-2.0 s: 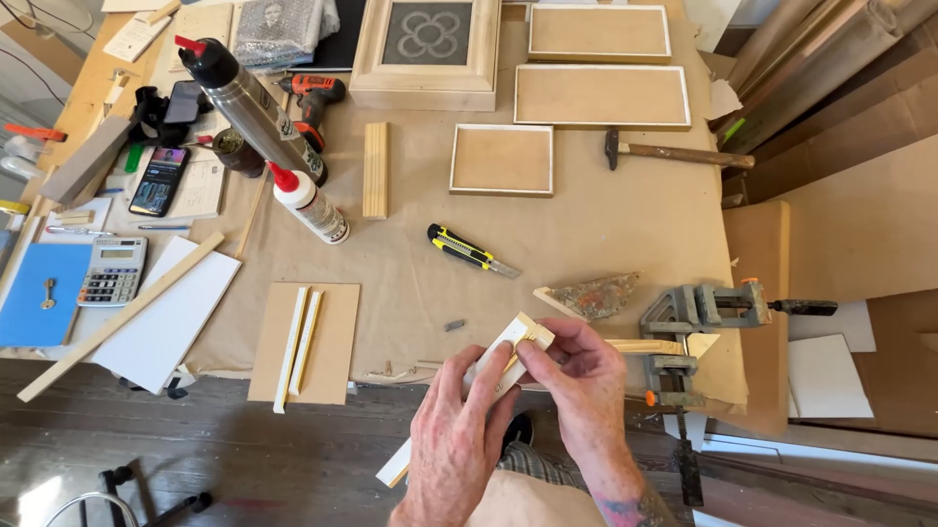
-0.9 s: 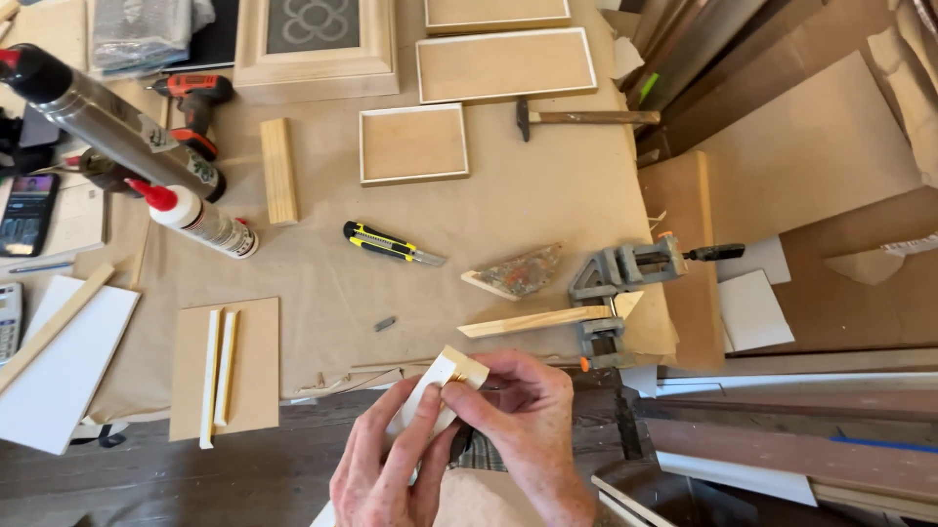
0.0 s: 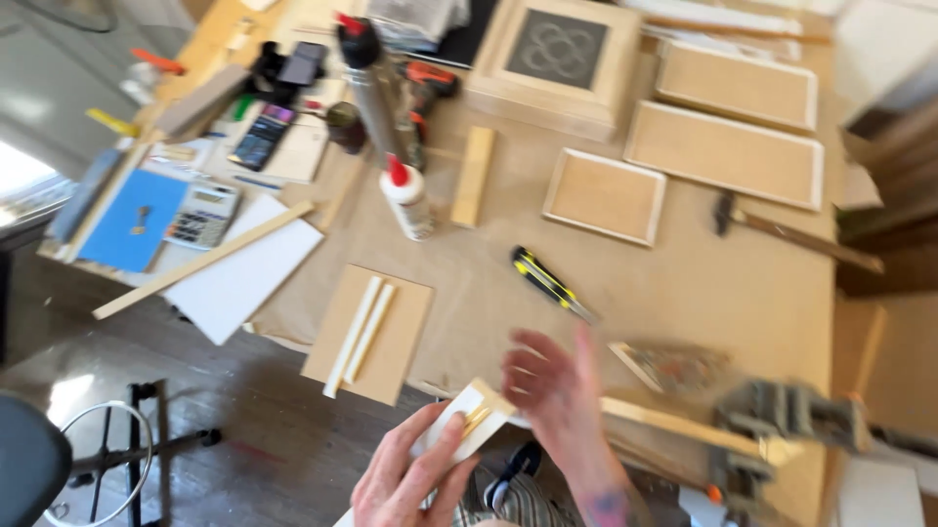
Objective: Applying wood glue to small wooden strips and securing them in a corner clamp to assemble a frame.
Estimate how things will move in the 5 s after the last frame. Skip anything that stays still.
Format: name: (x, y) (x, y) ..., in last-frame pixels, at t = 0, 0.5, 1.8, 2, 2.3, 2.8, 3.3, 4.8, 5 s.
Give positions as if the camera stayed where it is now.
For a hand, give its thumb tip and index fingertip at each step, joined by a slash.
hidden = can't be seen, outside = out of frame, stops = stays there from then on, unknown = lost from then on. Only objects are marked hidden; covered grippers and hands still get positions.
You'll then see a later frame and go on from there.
white glue bottle with red nozzle: (407, 201) (412, 197) (589, 130) (607, 131) (628, 140) (601, 146) (569, 142) (434, 222) (434, 222)
white and gold mitered frame strip: (437, 433) hidden (399, 382) (407, 390) (419, 391) (417, 398) (415, 405) (327, 387) (345, 400)
white and gold mitered frame strip: (462, 446) hidden (423, 400) (435, 405) (446, 409) (444, 418) (444, 424) (339, 407) (359, 422)
right hand: (574, 334)/(510, 347) (452, 186)/(418, 183) (665, 147)/(616, 112) (695, 148)/(648, 118) (728, 153)/(673, 119) (701, 155)/(659, 122) (668, 155)/(639, 119) (390, 269)/(368, 258) (465, 346)/(415, 342)

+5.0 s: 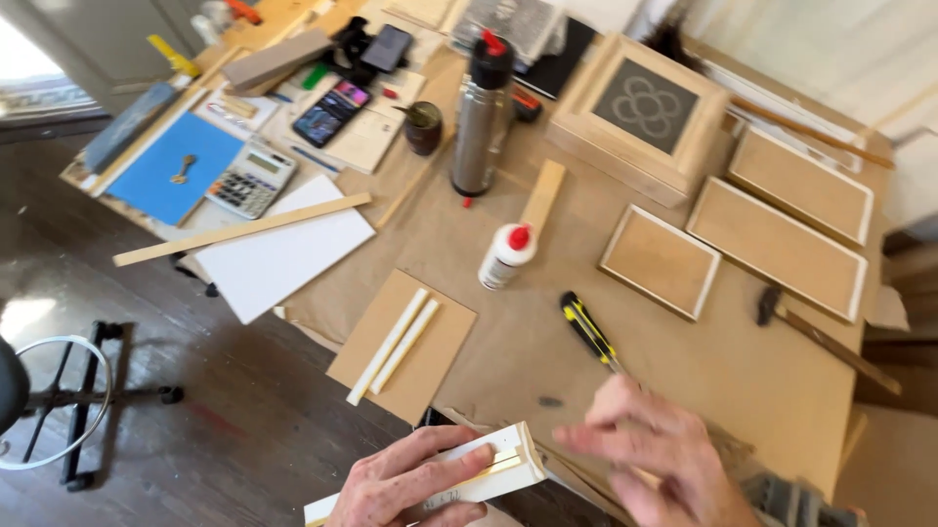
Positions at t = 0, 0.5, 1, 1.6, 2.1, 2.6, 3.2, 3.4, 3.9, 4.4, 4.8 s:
white and gold mitered frame strip: (447, 461) outside outside outside outside outside outside outside outside outside (706, 526)
white and gold mitered frame strip: (462, 490) outside outside outside outside outside outside outside outside outside outside
left hand: (481, 508)/(491, 452) outside outside outside outside outside outside outside outside outside outside
right hand: (599, 440)/(550, 425) outside outside outside outside outside outside outside outside outside/(773, 483) outside/(751, 506)

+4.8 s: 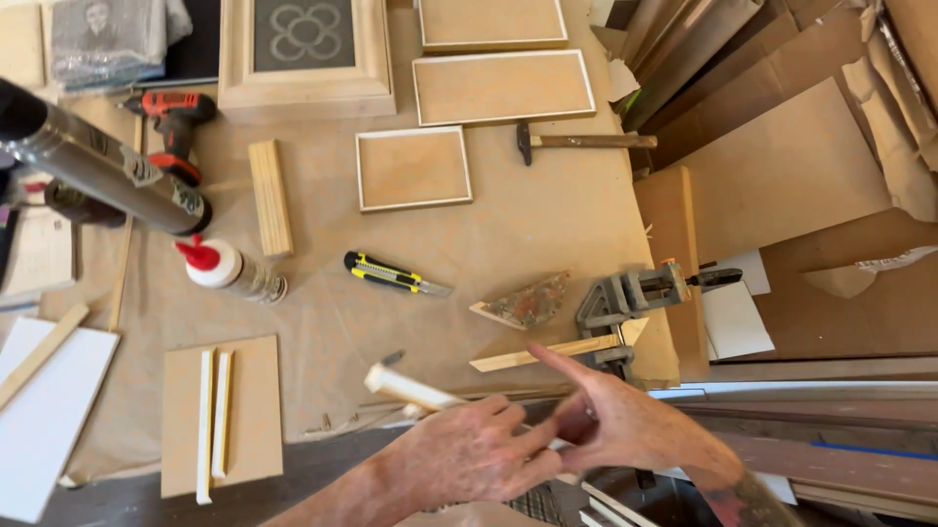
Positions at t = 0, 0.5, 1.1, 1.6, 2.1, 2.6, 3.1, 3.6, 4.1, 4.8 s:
white and gold mitered frame strip: (457, 405) (571, 362) (646, 259) (625, 254) (625, 259) (625, 259) (616, 258) (604, 266) (610, 260) (610, 261)
white and gold mitered frame strip: (476, 446) (574, 395) (563, 340) (560, 345) (579, 335) (553, 340) (559, 346) stops
paint-stained triangular block: (528, 303) (528, 303) (528, 303) (528, 303) (528, 303) (528, 303) (528, 303) (535, 300) (601, 301) (599, 303)
left hand: (547, 452)/(534, 453) (589, 422)/(596, 415) (574, 344)/(576, 338) (592, 350)/(574, 343) (565, 342)/(563, 332) (574, 360)/(561, 326) (555, 376)/(571, 347) (527, 301)/(533, 282) (587, 296)/(595, 274) (595, 297)/(591, 276)
right hand: (552, 472)/(530, 342) (602, 422)/(587, 347) (630, 266)/(651, 219) (615, 265)/(630, 223) (640, 403)/(605, 380) (666, 420)/(658, 415) (610, 258)/(623, 223) (605, 266)/(610, 228) (616, 260)/(617, 228) (620, 262)/(620, 228)

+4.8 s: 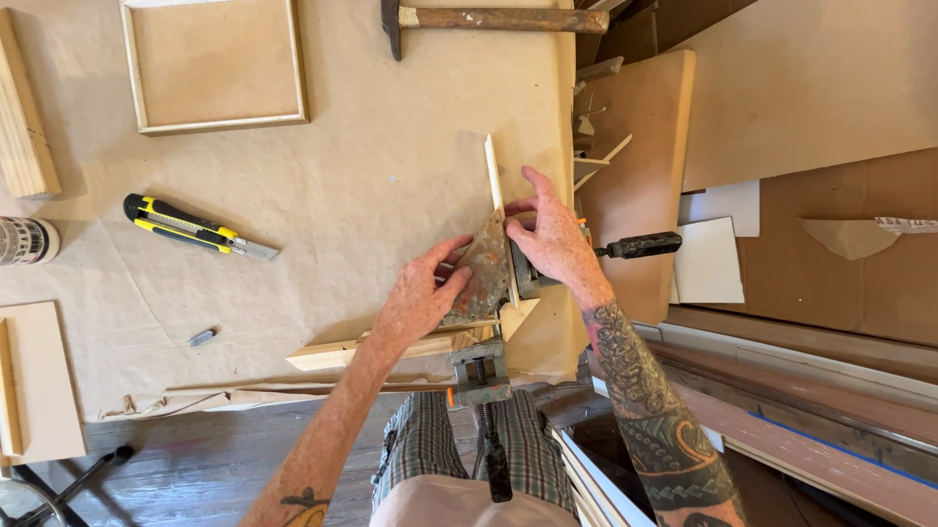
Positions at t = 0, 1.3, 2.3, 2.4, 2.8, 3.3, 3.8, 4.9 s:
mitered pine wood piece: (391, 350) (436, 345) stops
gray corner clamp with black handles: (495, 307) (495, 307) (505, 299) (506, 301) (509, 301) (510, 303) (509, 300) (516, 294)
left hand: (471, 272)/(475, 239) (456, 367)/(485, 343) (452, 357)/(479, 339) (451, 360)/(480, 339) (453, 349)/(477, 340) (456, 348)/(480, 340) (463, 354)/(482, 340) (494, 349)/(510, 312)
right hand: (511, 225)/(526, 170) (518, 452)/(534, 419) (500, 465)/(473, 463) (494, 463)/(480, 455) (498, 455)/(476, 464) (506, 463)/(470, 451) (494, 461)/(476, 448) (498, 173)/(514, 135)

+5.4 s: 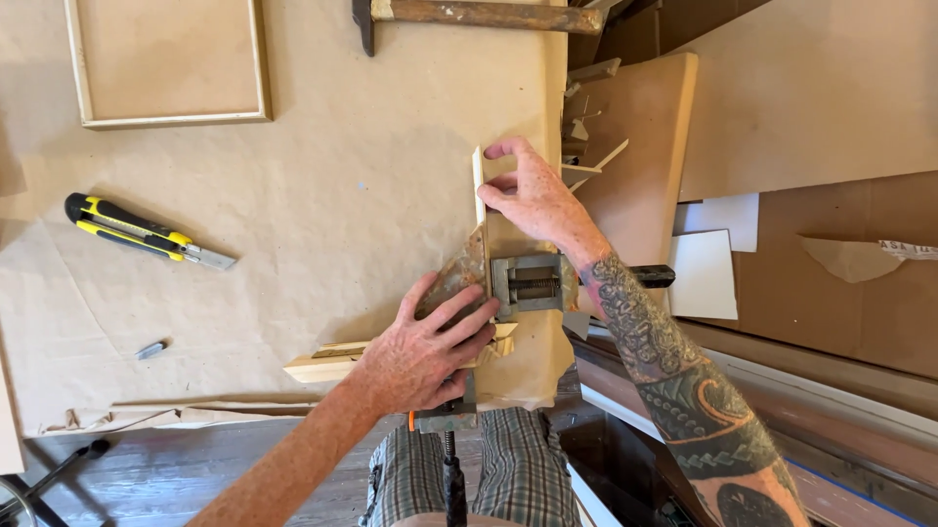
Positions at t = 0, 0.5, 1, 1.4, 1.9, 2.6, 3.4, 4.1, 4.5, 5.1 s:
mitered pine wood piece: (399, 360) (400, 361) (404, 359) (405, 362) (404, 360) (404, 362) (391, 358) (397, 358) (398, 361) (479, 354)
left hand: (458, 368)/(489, 331) (464, 366)/(492, 330) (464, 366)/(490, 330) (466, 366)/(490, 330) (467, 364)/(492, 331) (479, 364)/(493, 332) (482, 364)/(483, 335) (480, 367)/(488, 329) stops
right hand: (481, 194)/(488, 157) (583, 279)/(581, 231) (635, 256)/(639, 281) (648, 269)/(634, 275) (649, 287)/(637, 267) (600, 291)/(621, 282) (603, 290)/(619, 296) (438, 492)/(437, 491) (439, 462)/(471, 456) (447, 458)/(491, 430)

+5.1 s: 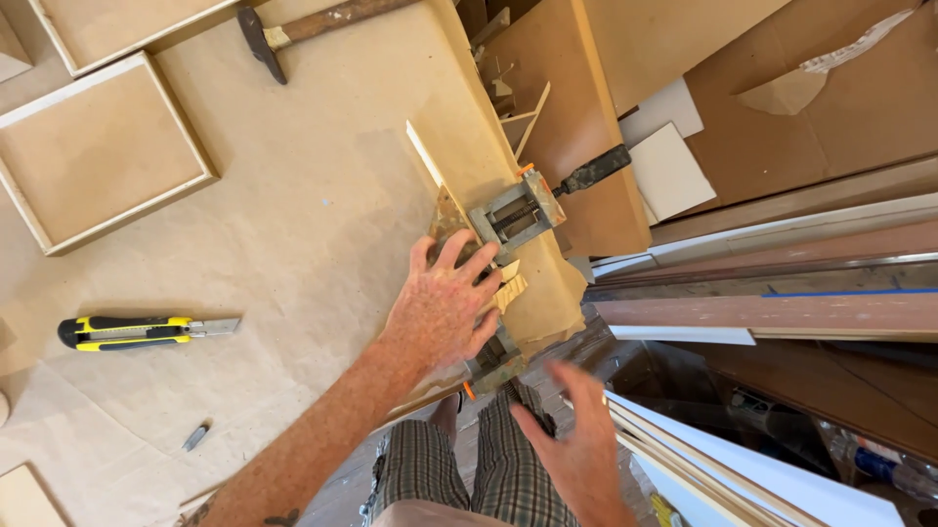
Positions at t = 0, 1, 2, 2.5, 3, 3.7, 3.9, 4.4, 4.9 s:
paint-stained triangular block: (446, 239) (450, 261) stops
mitered pine wood piece: (498, 300) (420, 350) stops
left hand: (499, 312)/(487, 280) (386, 356)/(402, 336) (375, 360)/(384, 337) (376, 356)/(385, 335) (376, 355)/(385, 333) (374, 356)/(384, 337) (370, 356)/(379, 341) (370, 352)/(381, 337) (377, 349)/(387, 331)
right hand: (511, 408)/(540, 366) (461, 354)/(486, 313) stops

